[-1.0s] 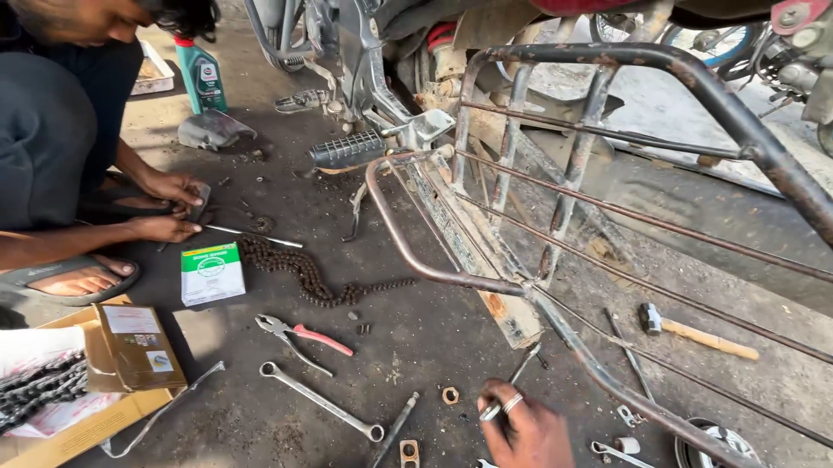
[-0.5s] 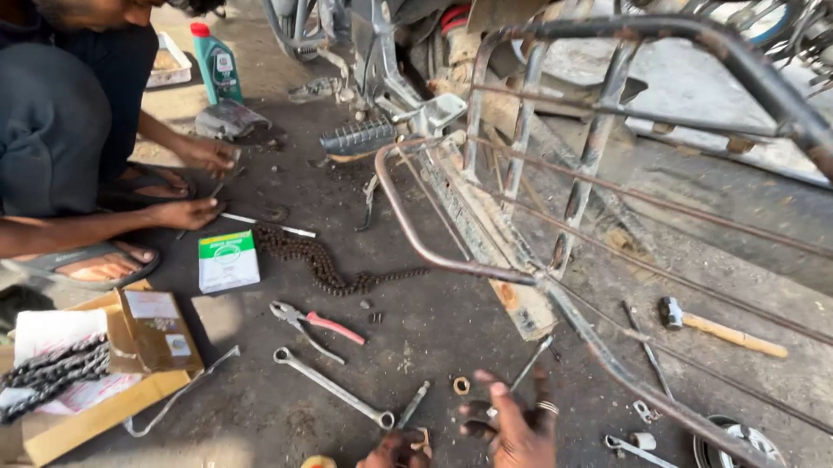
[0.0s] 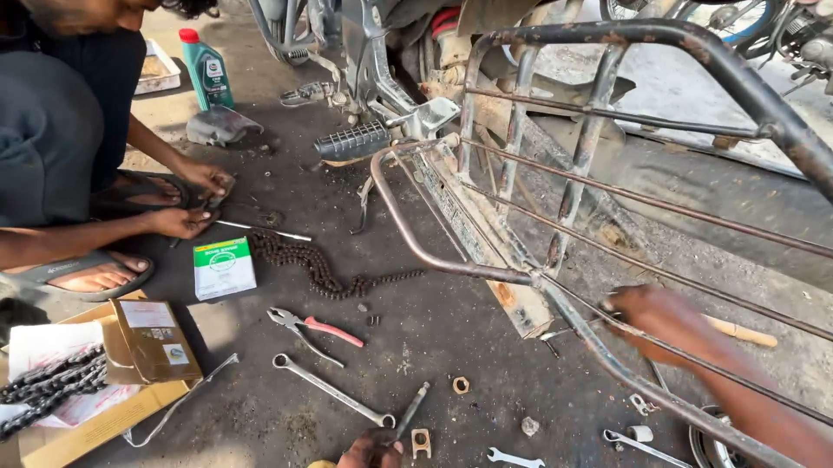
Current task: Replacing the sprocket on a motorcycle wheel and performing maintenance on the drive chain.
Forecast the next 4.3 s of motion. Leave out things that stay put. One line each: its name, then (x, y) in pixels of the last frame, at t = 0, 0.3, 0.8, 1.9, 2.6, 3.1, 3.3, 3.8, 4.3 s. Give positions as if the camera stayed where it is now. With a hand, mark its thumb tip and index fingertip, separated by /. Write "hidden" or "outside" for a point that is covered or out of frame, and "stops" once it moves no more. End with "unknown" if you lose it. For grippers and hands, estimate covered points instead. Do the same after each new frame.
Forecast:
silver open-end spanner: (586, 322) (571, 336) hidden (576, 341) (555, 375) (538, 402) (528, 385) (525, 373) (528, 374)
left hand: (394, 444)/(390, 434) (407, 437)/(402, 429) (432, 426)/(430, 424) (424, 411)/(422, 410) (400, 403)/(405, 404) (419, 408)/(420, 406) (407, 409)/(412, 408) (404, 413)/(404, 408) (406, 416)/(406, 413)
right hand: (600, 326)/(602, 312) (590, 309)/(586, 340) (576, 365)/(570, 384) (595, 388)/(591, 382) (586, 318)/(603, 319) (540, 407)/(528, 405) (530, 372)/(515, 380) (544, 348)/(519, 362) (544, 350)/(522, 362)

